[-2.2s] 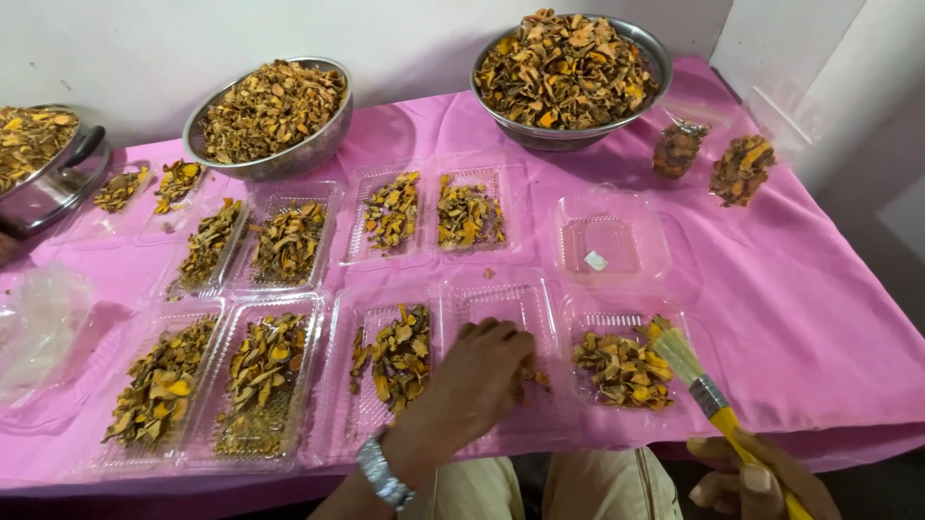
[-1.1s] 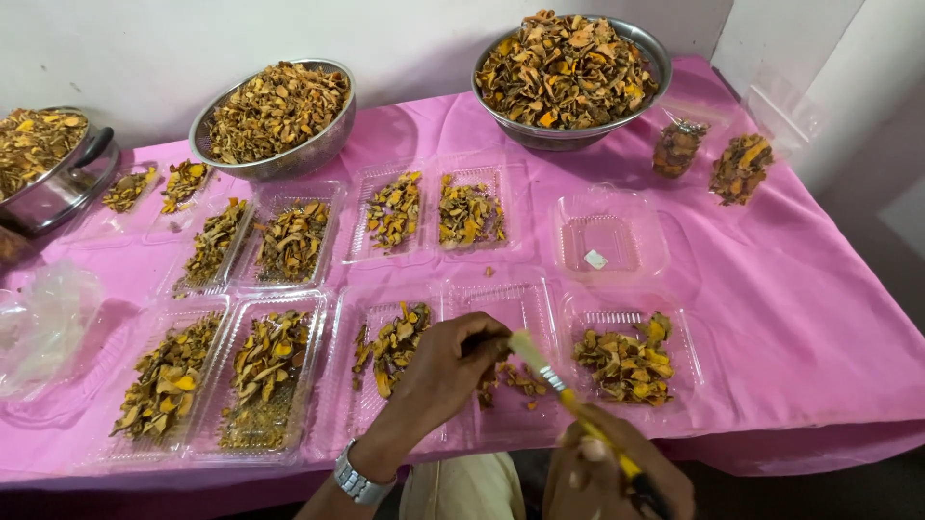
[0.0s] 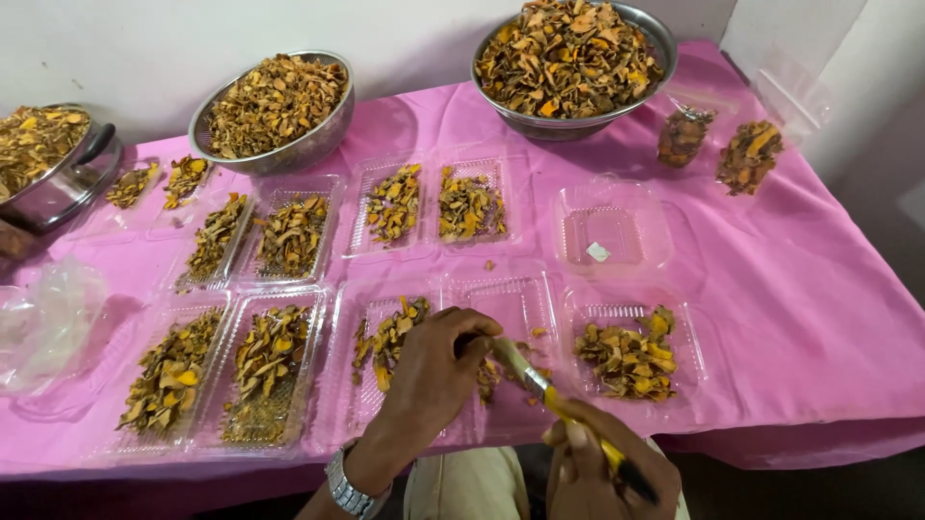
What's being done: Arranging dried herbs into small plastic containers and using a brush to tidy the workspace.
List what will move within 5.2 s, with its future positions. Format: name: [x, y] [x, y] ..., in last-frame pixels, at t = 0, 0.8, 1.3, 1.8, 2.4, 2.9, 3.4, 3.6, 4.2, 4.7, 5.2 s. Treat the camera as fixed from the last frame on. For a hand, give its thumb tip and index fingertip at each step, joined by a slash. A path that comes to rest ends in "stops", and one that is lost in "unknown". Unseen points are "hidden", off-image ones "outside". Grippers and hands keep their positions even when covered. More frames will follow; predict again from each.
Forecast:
yellow-handled paintbrush: [564, 407] [779, 415] [610, 413] [723, 397] [749, 413] [741, 414] [608, 420] [626, 397] [781, 414] [740, 412] [587, 424]
dried herb slice: hidden hidden [516, 343] [582, 329] hidden hidden hidden hidden hidden hidden hidden
dried herb slice: hidden hidden hidden hidden hidden hidden [517, 344] [533, 354] [581, 329] hidden hidden
left hand: [485, 344]/[500, 330] [581, 334]/[601, 335] [503, 350]/[503, 359] [569, 334]/[571, 346] [520, 380]/[534, 350] [524, 394]/[532, 366] [512, 349]/[517, 343] [525, 347]/[526, 344] [569, 336]/[566, 342] [465, 390]/[500, 368] [503, 366]/[509, 352]
right hand: [590, 446]/[563, 403] [828, 445]/[788, 417] [630, 418]/[603, 415] [763, 416]/[739, 393] [797, 432]/[770, 409] [785, 437]/[756, 409] [644, 447]/[599, 411] [653, 415]/[624, 409] [840, 442]/[805, 413] [788, 428]/[760, 408] [628, 436]/[602, 429]

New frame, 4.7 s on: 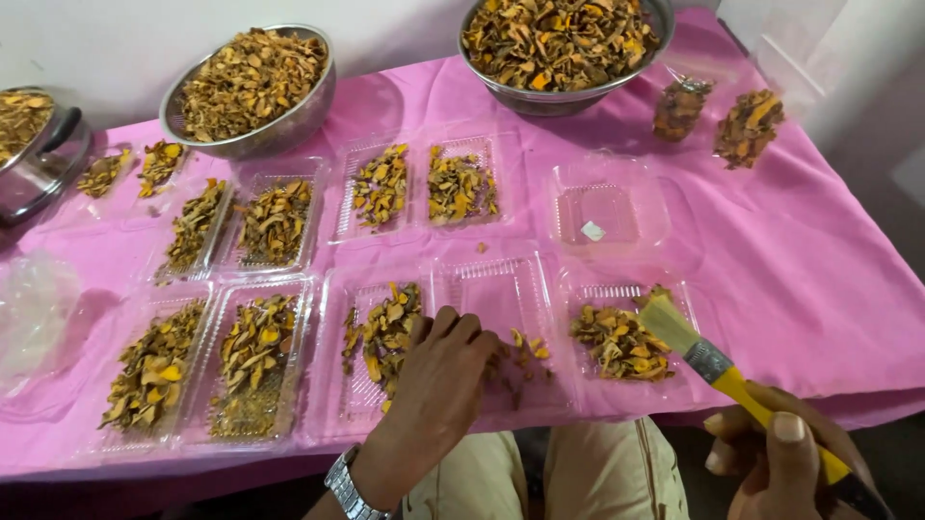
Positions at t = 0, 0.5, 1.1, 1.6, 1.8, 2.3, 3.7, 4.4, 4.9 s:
yellow-handled paintbrush: [741, 393] [585, 410] [766, 393] [774, 391] [769, 393] [764, 399] [771, 393] [780, 397] [740, 396]
left hand: [459, 377]/[496, 353] [498, 352]/[504, 338] [611, 330]/[609, 336] [523, 410]/[520, 340] [511, 389]/[521, 347] [488, 368]/[512, 358] [570, 336]/[568, 331] [513, 372]/[532, 361] [518, 360]/[526, 364]
right hand: [791, 410]/[761, 389] [627, 421]/[601, 414] [819, 404]/[782, 386] [831, 401]/[795, 384] [822, 410]/[789, 387] [814, 418]/[778, 398] [824, 415]/[787, 389] [834, 421]/[800, 397] [790, 421]/[761, 391]

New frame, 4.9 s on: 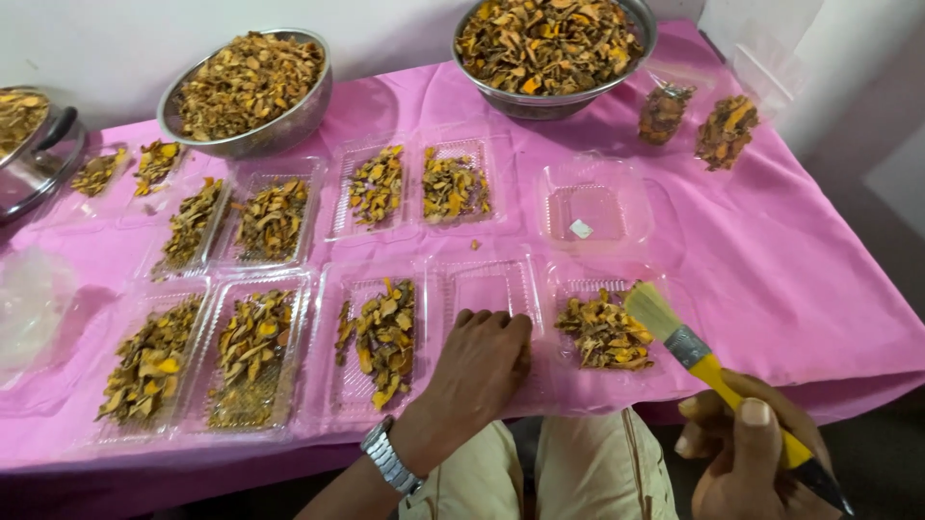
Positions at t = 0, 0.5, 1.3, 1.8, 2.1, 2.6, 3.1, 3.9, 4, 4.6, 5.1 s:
yellow-handled paintbrush: [718, 381] [578, 390] [764, 387] [771, 389] [766, 390] [661, 392] [633, 359] [786, 385] [785, 384] [756, 380] [695, 389]
dried herb slice: hidden hidden hidden hidden hidden [513, 361] [513, 361] [513, 361] [515, 359] [526, 341] [538, 324]
left hand: [509, 353]/[517, 357] [499, 333]/[492, 334] [505, 322]/[519, 323] [480, 378]/[494, 348] [490, 380]/[502, 355] [480, 336]/[480, 337] [512, 328]/[512, 326] [542, 333]/[533, 330] [510, 357]/[511, 333] [493, 358]/[510, 354] [531, 337]/[526, 337]
right hand: [763, 402]/[737, 377] [614, 404]/[585, 395] [813, 409]/[784, 387] [818, 404]/[785, 387] [817, 404]/[782, 386] [698, 412]/[673, 388] [658, 379]/[636, 361] [836, 400]/[800, 382] [837, 404]/[799, 385] [800, 394]/[770, 374] [737, 416]/[711, 392]

